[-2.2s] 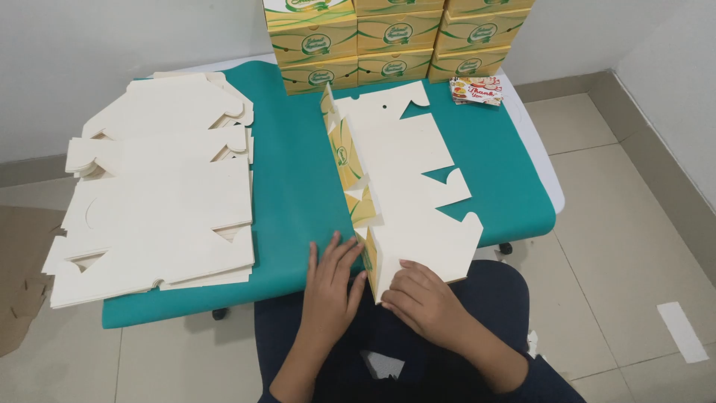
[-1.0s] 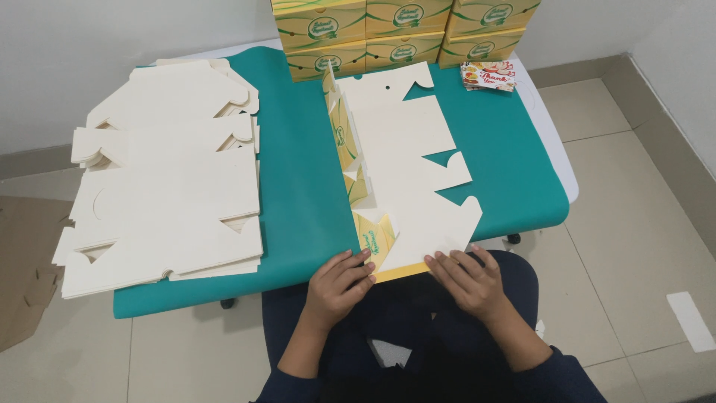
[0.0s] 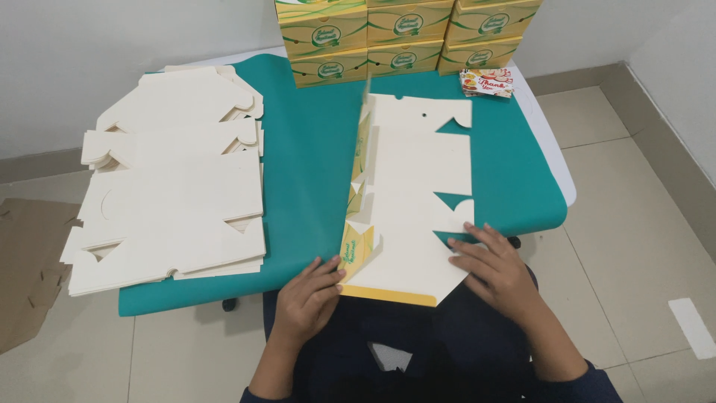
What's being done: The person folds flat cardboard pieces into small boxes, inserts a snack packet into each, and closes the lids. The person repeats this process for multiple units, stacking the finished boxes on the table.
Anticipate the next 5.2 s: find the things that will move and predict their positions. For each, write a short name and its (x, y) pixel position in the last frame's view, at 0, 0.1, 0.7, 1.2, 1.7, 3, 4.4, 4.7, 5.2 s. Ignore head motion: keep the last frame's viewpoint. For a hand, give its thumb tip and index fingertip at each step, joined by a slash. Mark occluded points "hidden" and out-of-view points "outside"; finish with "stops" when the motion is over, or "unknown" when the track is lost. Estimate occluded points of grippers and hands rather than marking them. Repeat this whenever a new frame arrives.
yellow and green snack box: (409, 196) (414, 201) (427, 187) (429, 192) (430, 191) (432, 180) stops
left hand: (342, 291)/(340, 289) (322, 280)/(320, 273) (331, 224)/(318, 211) (330, 229)/(327, 229) (335, 245)/(330, 230) (419, 265)/(399, 217) stops
right hand: (457, 270)/(453, 260) (448, 289)/(442, 276) (361, 231)/(347, 213) (345, 232)/(339, 225) (385, 232)/(378, 219) (418, 196)/(430, 169) (462, 197)/(469, 169) (450, 196)/(470, 183) (447, 210)/(447, 207)

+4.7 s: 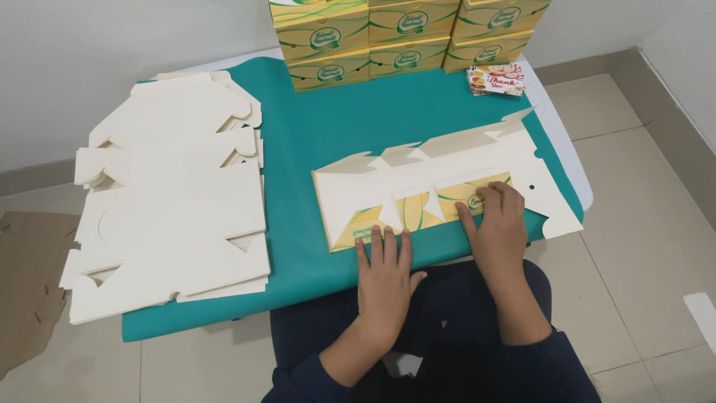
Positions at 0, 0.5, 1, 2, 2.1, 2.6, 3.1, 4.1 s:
yellow and green snack box: (439, 185) (440, 184) (444, 185) (435, 186) (431, 181) (407, 156) (389, 133) (390, 136)
left hand: (426, 274)/(406, 229) (426, 277)/(407, 229) (427, 279)/(407, 234) (420, 278)/(407, 233) (418, 277)/(397, 227) (397, 240)/(366, 201) (444, 162)/(436, 128) (445, 168)/(445, 160)
right hand: (460, 205)/(480, 191) (457, 220)/(456, 217) (471, 225)/(471, 210) (545, 184)/(555, 175) (563, 194)/(563, 183) (517, 185)/(516, 179) (483, 151)/(478, 136) (470, 162)/(463, 150)

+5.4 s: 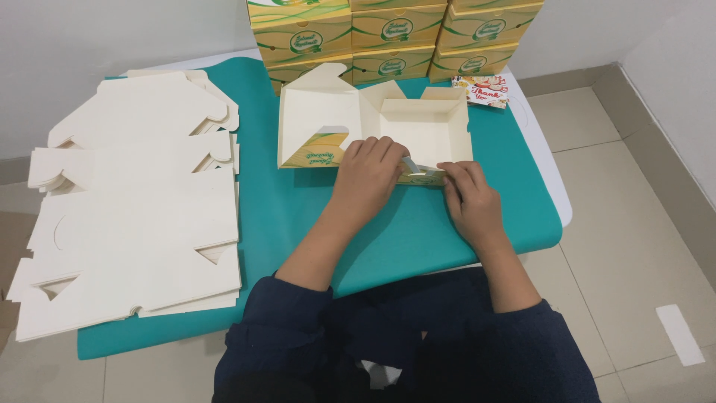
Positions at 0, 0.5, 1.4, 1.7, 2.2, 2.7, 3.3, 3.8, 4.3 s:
yellow and green snack box: (375, 132) (381, 132) (402, 135) (430, 141) (440, 134) (459, 132) stops
left hand: (398, 167)/(402, 154) (411, 166)/(422, 140) (424, 185)/(426, 184) (409, 171)/(410, 178) (441, 219)/(428, 169) (410, 187)/(414, 178) (414, 188)/(412, 183) (406, 188)/(398, 181) (405, 181)/(413, 170)
right hand: (448, 177)/(439, 167) (446, 177)/(437, 168) (511, 164)/(509, 142) (545, 172)/(504, 165) (445, 187)/(442, 168) (455, 176)/(453, 169) (444, 181)/(441, 168) (440, 187)/(437, 175) (443, 185)/(438, 176)

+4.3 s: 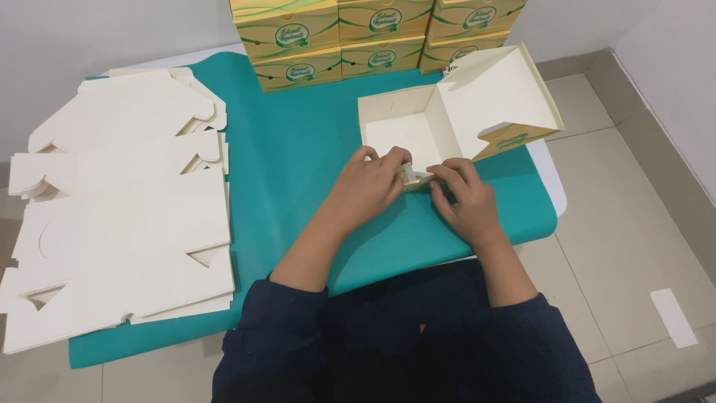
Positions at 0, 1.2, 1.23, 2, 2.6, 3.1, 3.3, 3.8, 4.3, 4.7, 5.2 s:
yellow and green snack box: (447, 125) (420, 147) (418, 149) (363, 124) (365, 128) (364, 126) (360, 126) (363, 121) (381, 128) (390, 128) (388, 140)
thank-you card packet: hidden hidden hidden (466, 79) (473, 79) (365, 123) (361, 177) (375, 163) stops
left hand: (396, 177)/(404, 165) (327, 111)/(330, 95) (336, 118)/(335, 98) (320, 110)/(325, 101) (325, 119)/(324, 103) (319, 117)/(321, 104) (315, 121)/(316, 112) (314, 110)/(320, 95) (327, 117)/(328, 92) (344, 120)/(333, 81) (346, 124)/(334, 88)
right hand: (435, 180)/(429, 170) (452, 186)/(445, 193) (450, 187)/(445, 195) (470, 100)/(468, 80) (488, 84)/(483, 80) (409, 131)/(404, 126) (380, 168)/(376, 168) (393, 133)/(379, 123) (419, 115)/(430, 72) (425, 128)/(446, 78) (437, 127)/(439, 92)

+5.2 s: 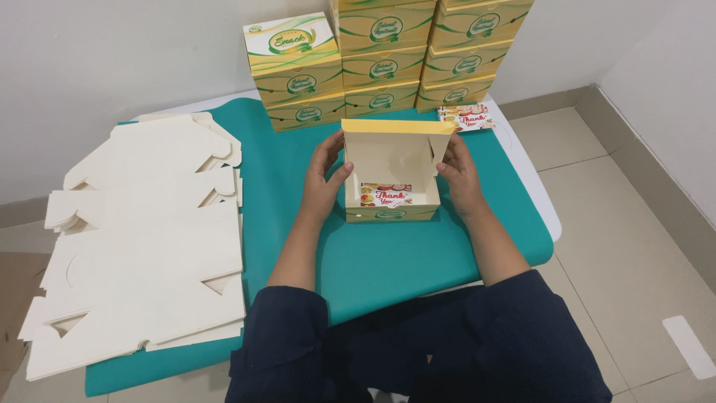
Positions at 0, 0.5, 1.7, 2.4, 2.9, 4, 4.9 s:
yellow and green snack box: (393, 174) (394, 172) (393, 173) (392, 168) (393, 162) (392, 143) (273, 129)
left hand: (355, 160)/(343, 129) (353, 159)/(343, 129) (343, 157)/(342, 131) (340, 166)/(340, 132) (337, 164)/(353, 140) (358, 170)/(360, 169) (307, 310)/(293, 276)
right hand: (438, 161)/(438, 130) (443, 160)/(439, 128) (444, 167)/(438, 133) (437, 170)/(433, 130) (449, 157)/(426, 133) (433, 155)/(440, 132) (322, 159)/(307, 138)

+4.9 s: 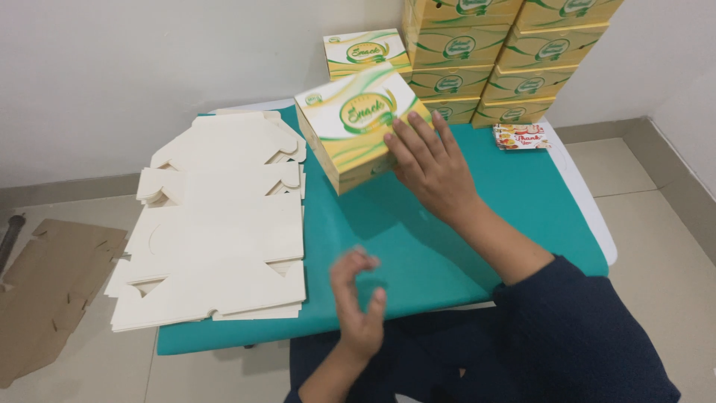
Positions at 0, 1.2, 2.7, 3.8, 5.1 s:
yellow and green snack box: (360, 125) (370, 46) stops
flat white cardboard box blank: (218, 219) (220, 215) (206, 238) (437, 215) (437, 220)
left hand: (377, 292)/(364, 261) (333, 376)/(345, 371) (245, 308)/(230, 281) (457, 338)/(434, 280) (445, 334)/(443, 292)
right hand: (393, 158)/(386, 137) (272, 299)/(252, 279) (338, 261)/(306, 253) (450, 285)/(446, 271) (466, 293)/(447, 270)

